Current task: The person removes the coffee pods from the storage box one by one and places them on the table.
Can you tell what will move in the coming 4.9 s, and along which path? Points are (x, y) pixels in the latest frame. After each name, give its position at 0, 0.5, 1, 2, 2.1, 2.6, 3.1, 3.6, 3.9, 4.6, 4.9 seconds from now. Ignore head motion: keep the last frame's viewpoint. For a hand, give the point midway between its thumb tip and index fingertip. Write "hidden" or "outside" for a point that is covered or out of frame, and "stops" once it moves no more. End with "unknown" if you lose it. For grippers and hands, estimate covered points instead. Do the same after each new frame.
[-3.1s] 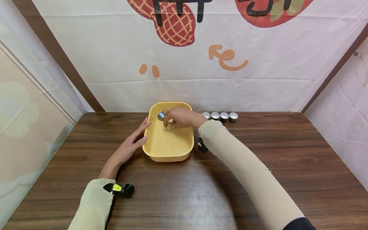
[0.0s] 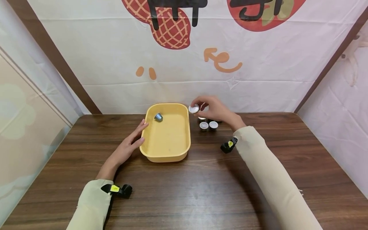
metallic coffee pod with white lid: (194, 109) (210, 111) (223, 116) (224, 126) stops
right hand: (185, 111) (202, 113) (214, 118) (216, 127) (215, 127) (215, 128) (215, 128) (215, 126) (218, 123) (212, 116) (204, 115)

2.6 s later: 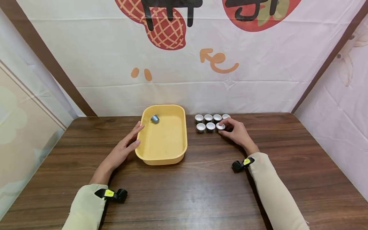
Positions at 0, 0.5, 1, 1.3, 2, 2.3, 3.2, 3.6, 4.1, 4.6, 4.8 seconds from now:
right hand: (212, 129) (212, 129) (212, 127) (215, 124) (209, 117) (200, 116) (173, 118) (163, 122) (153, 125) (151, 121) (150, 120)

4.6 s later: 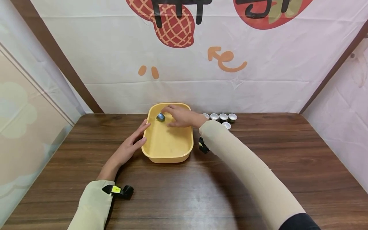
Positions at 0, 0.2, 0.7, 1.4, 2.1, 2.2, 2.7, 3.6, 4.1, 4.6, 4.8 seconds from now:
blue metallic coffee pod with white lid: (161, 117) (161, 117) (160, 118) (166, 123) (168, 126) (168, 126) (168, 125) (177, 113) (196, 110) (214, 111) (221, 111)
right hand: (157, 119) (156, 118) (155, 120) (158, 124) (159, 129) (159, 129) (159, 128) (170, 116) (187, 113) (205, 114) (211, 114)

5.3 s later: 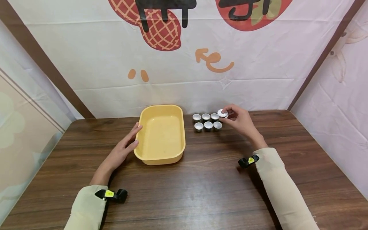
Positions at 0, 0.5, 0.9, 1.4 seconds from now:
blue metallic coffee pod with white lid: (223, 114) (229, 118) (228, 123) hidden
right hand: (214, 116) (219, 120) (219, 124) unknown

